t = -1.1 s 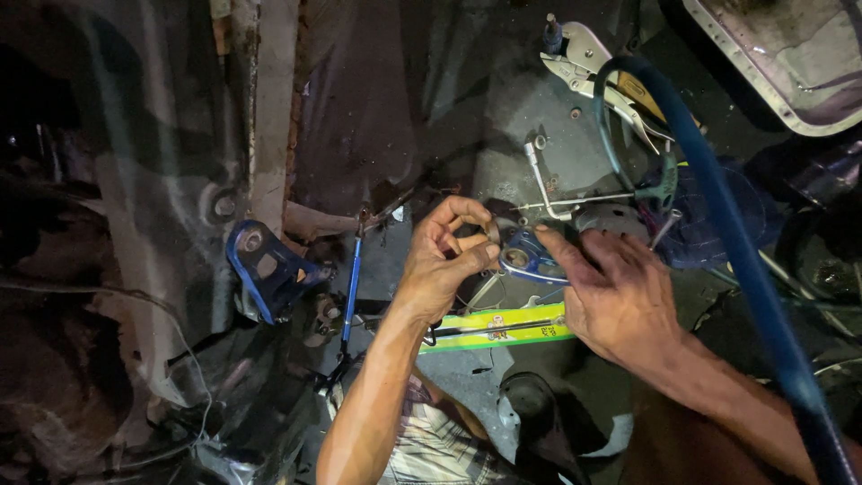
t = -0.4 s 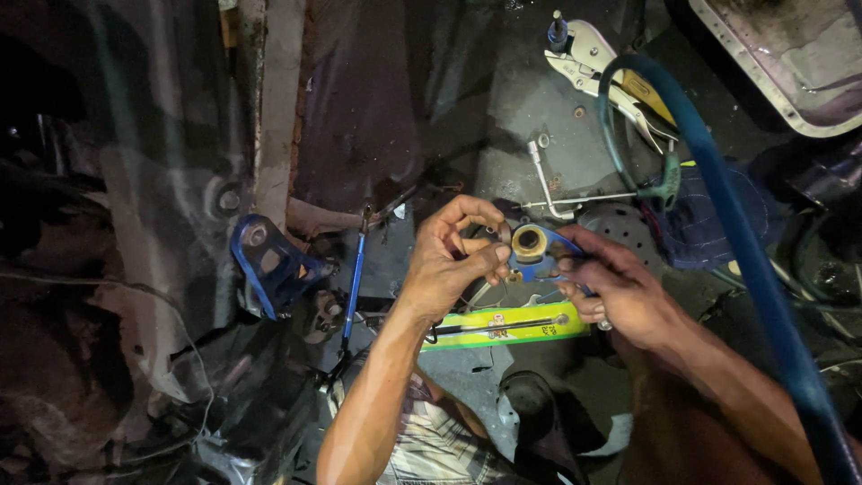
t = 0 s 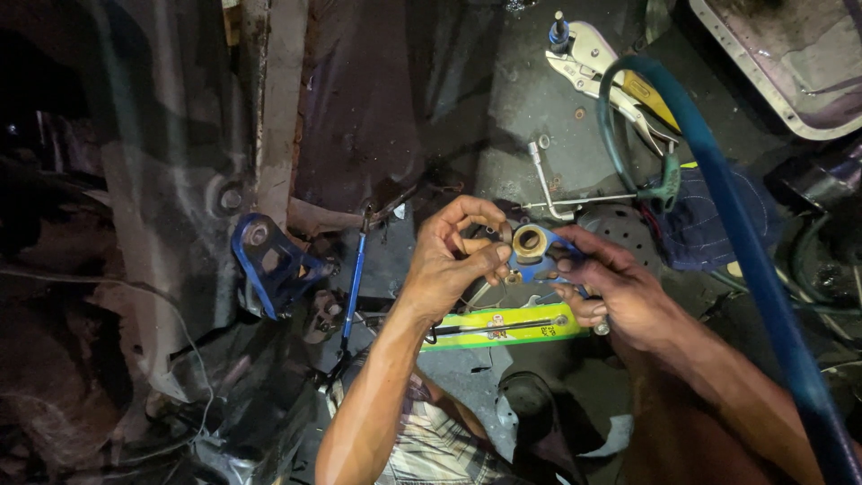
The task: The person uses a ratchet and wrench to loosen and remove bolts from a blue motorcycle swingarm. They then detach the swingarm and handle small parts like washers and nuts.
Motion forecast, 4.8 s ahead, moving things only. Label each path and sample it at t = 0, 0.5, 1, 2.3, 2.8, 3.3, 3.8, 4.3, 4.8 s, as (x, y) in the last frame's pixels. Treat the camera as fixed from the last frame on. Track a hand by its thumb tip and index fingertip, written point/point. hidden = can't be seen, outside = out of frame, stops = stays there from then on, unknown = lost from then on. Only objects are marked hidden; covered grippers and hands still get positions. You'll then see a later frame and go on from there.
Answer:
blue metal swingarm bracket: (541, 252) (546, 250) (546, 250) (541, 247) (542, 249) (577, 213) (529, 136) (568, 171) (584, 174)
small round metal bushing: (494, 234) (520, 235) (529, 234) (499, 224) (501, 223) (509, 201) (516, 205) (521, 198) (529, 207)
left hand: (510, 252)/(504, 221) (522, 251)/(527, 211) (529, 249)/(532, 216) (500, 245)/(506, 200) (500, 241)/(504, 200) (500, 201)/(514, 187) (505, 203)/(517, 199) (511, 205)/(511, 194) (518, 218)/(516, 201)
right hand: (565, 269)/(547, 248) (559, 267)/(537, 232) (560, 268)/(537, 233) (559, 263)/(538, 238) (561, 264)/(544, 244) (569, 230)/(583, 202) (548, 163)/(529, 123) (533, 215)/(560, 180) (545, 217)/(572, 181)

